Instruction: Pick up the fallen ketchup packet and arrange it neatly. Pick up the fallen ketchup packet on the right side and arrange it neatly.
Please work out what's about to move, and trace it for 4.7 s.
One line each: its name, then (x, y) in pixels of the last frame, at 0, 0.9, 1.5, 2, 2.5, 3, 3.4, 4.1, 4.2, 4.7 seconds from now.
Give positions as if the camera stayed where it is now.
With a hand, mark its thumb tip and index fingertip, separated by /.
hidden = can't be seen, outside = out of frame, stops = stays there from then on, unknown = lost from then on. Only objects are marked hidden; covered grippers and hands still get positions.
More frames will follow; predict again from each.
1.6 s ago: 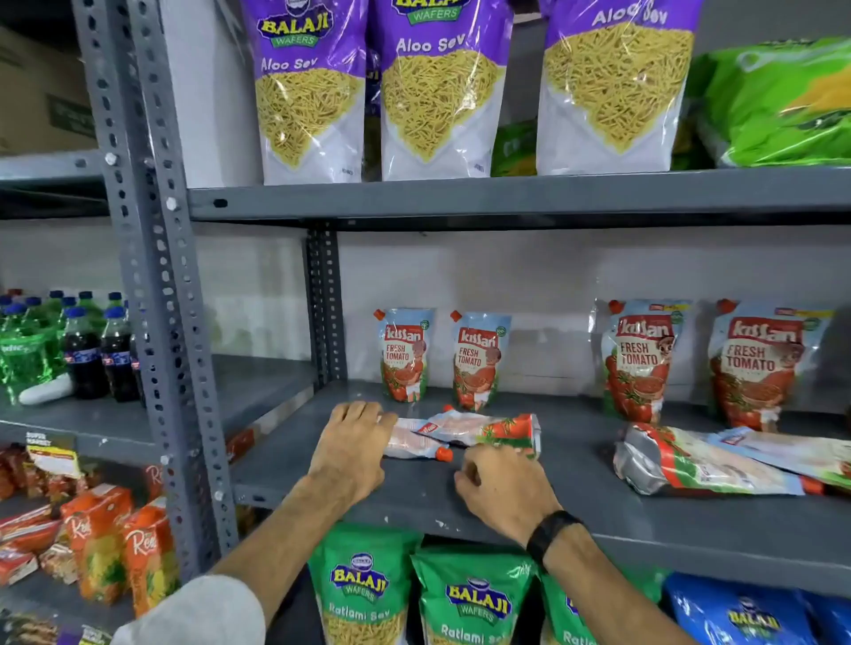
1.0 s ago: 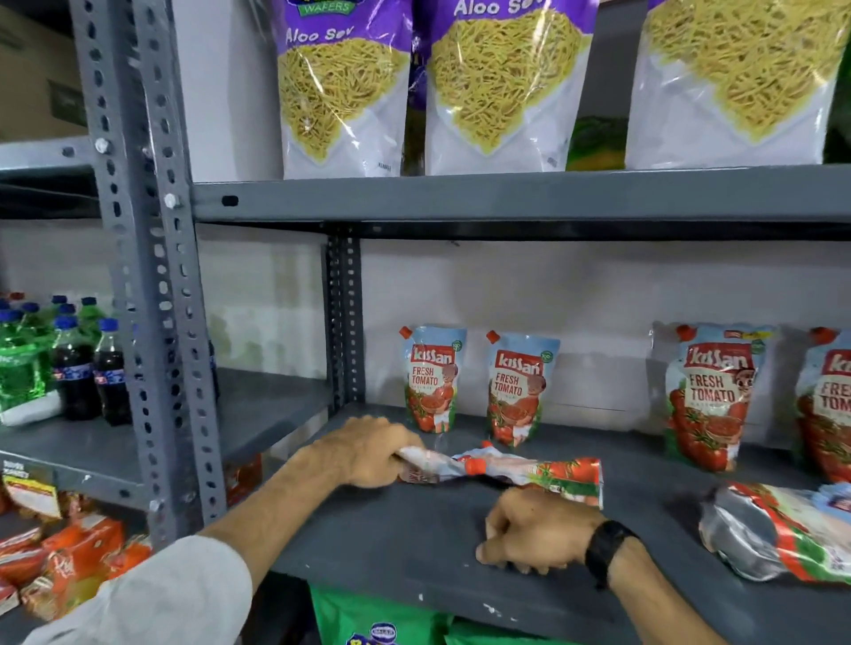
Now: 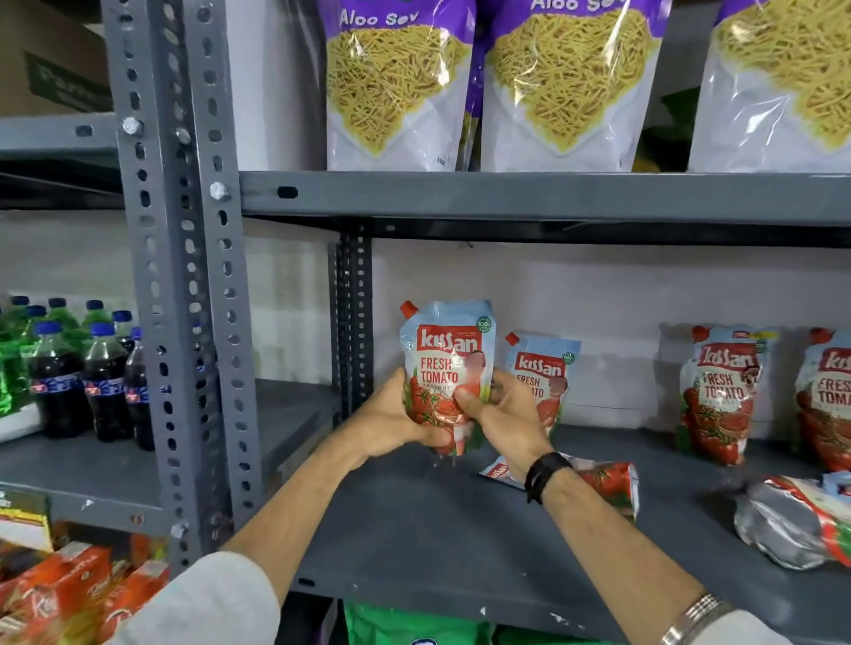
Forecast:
small Kissan ketchup pouch: (447, 376) (436, 427) stops
small Kissan ketchup pouch: (578, 481) (578, 481) (570, 467) (591, 377) (572, 419) (569, 437) stops
large Kissan ketchup pouch: (798, 523) (798, 523) (798, 523) (798, 523) (798, 523) (798, 523) (798, 523) (798, 523) (834, 529) (786, 509)
left hand: (446, 449)/(439, 382) (439, 499)/(412, 437) (512, 536)/(495, 534) (576, 429)/(574, 393) (557, 453)/(558, 416) (556, 471)/(550, 434) (558, 502)/(543, 498) outside outside outside/(829, 484)
right hand: (456, 393)/(462, 373) (454, 472)/(459, 434) (562, 463)/(557, 454) (608, 369)/(587, 356) (593, 420)/(572, 401) (591, 437)/(570, 417) (618, 472)/(603, 453) outside outside outside

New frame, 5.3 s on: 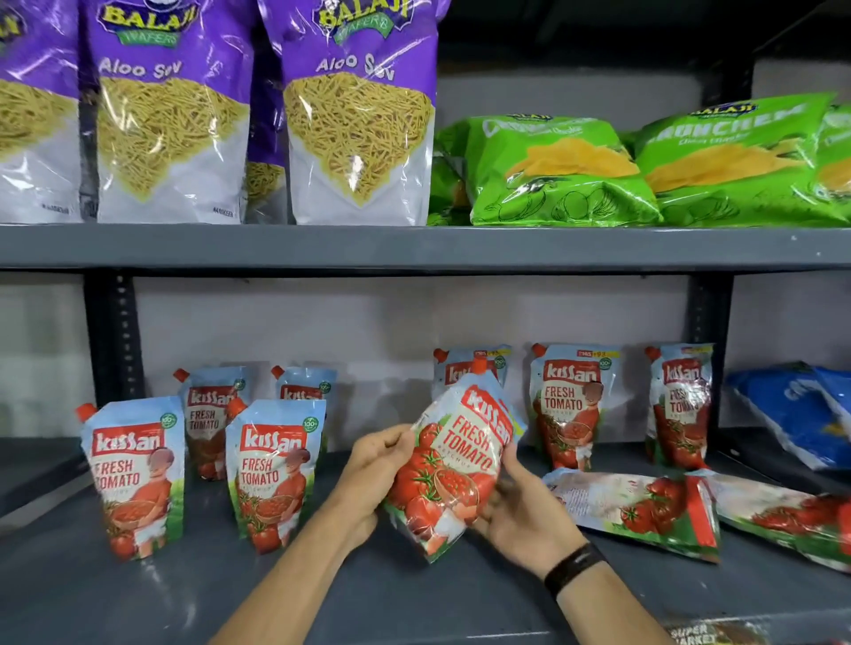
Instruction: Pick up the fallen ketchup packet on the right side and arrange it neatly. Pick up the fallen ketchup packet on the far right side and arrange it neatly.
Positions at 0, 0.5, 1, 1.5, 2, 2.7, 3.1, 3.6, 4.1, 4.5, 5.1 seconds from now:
large Kissan ketchup pouch: (455, 461) (477, 433) (474, 449) stops
large Kissan ketchup pouch: (636, 508) (636, 508) (636, 508) (616, 500) (622, 495) (610, 418) (606, 407) (609, 444) (626, 443) stops
large Kissan ketchup pouch: (785, 519) (785, 519) (785, 519) (785, 519) (785, 519) (785, 519) (785, 519) (785, 519) (770, 511) (786, 492) (754, 399)
left hand: (417, 436)/(433, 437) (494, 513)/(472, 444) (487, 526)/(460, 458) (473, 526)/(441, 525) (583, 562)/(567, 573) (627, 477)/(614, 429) (606, 458)/(590, 410) (600, 496)/(581, 441) (725, 554)/(688, 562) (747, 553)/(730, 560) (762, 444)/(759, 418)
right hand: (500, 440)/(466, 452) (502, 384)/(491, 387) (506, 417)/(491, 412) (576, 503)/(569, 475) (624, 493)/(604, 473) (663, 395)/(640, 391) (662, 396)/(635, 394) (648, 433)/(620, 427) (720, 494)/(715, 481) (748, 464)/(746, 463) (795, 376)/(767, 376)

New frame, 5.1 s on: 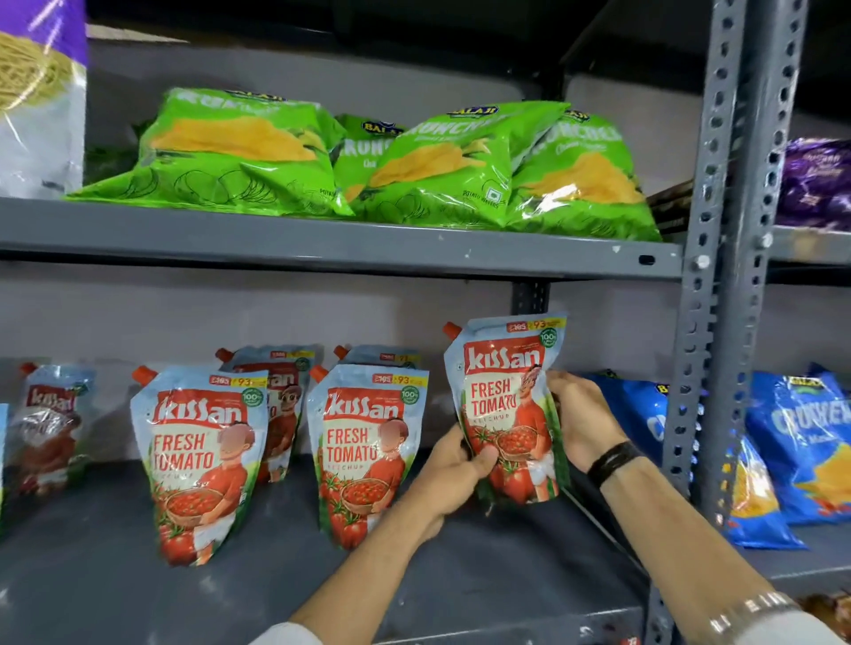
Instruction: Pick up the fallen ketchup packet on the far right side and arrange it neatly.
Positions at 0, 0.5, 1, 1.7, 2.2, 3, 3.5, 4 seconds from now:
large Kissan ketchup pouch: (364, 452) (364, 452) (364, 452) (364, 452) (364, 452) (370, 452) (392, 457) (392, 457)
large Kissan ketchup pouch: (508, 407) (505, 413) (506, 455) (504, 453) (508, 450) (518, 450) stops
left hand: (496, 453)/(497, 426) (484, 455)/(481, 424) (486, 496)/(486, 459) (502, 508)/(484, 460) (512, 531)/(487, 483) (348, 533)/(339, 484) (275, 521)/(258, 535) (169, 552)/(176, 499)
right hand: (535, 384)/(520, 384) (540, 393)/(521, 388) (547, 426)/(535, 424) (531, 425)/(527, 417) (526, 496)/(532, 464) (363, 526)/(372, 484) (356, 532)/(388, 536) (206, 541)/(233, 495)

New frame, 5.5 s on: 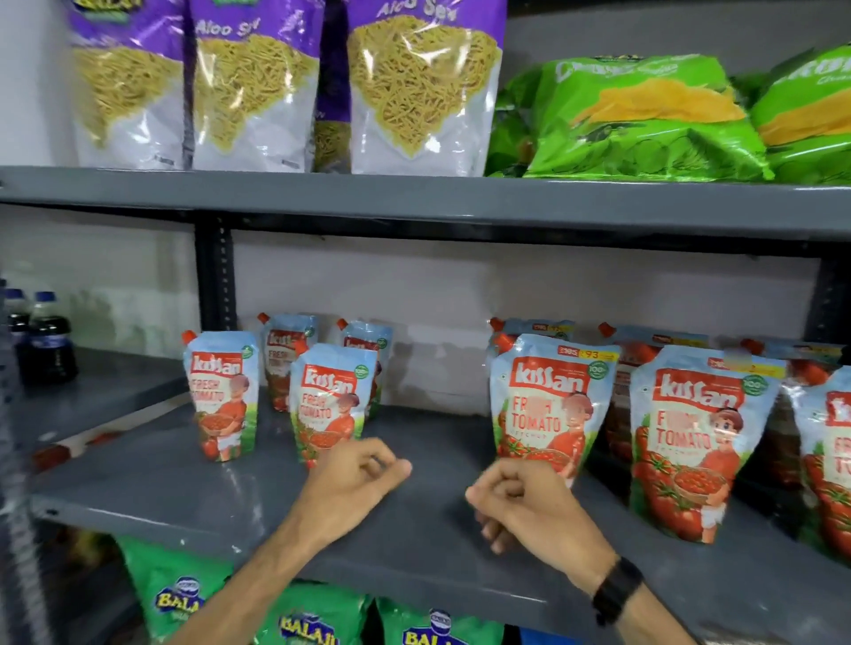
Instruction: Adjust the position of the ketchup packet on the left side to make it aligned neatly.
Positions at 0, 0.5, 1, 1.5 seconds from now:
small Kissan ketchup pouch: (331, 403) (327, 408) (319, 404) (297, 402)
left hand: (397, 465)/(386, 471) (314, 465)/(313, 418) (308, 458)/(313, 418) (194, 434)/(187, 441)
right hand: (459, 494)/(471, 502) (332, 453)/(341, 428) (324, 444)/(329, 423) (268, 454)/(280, 467)

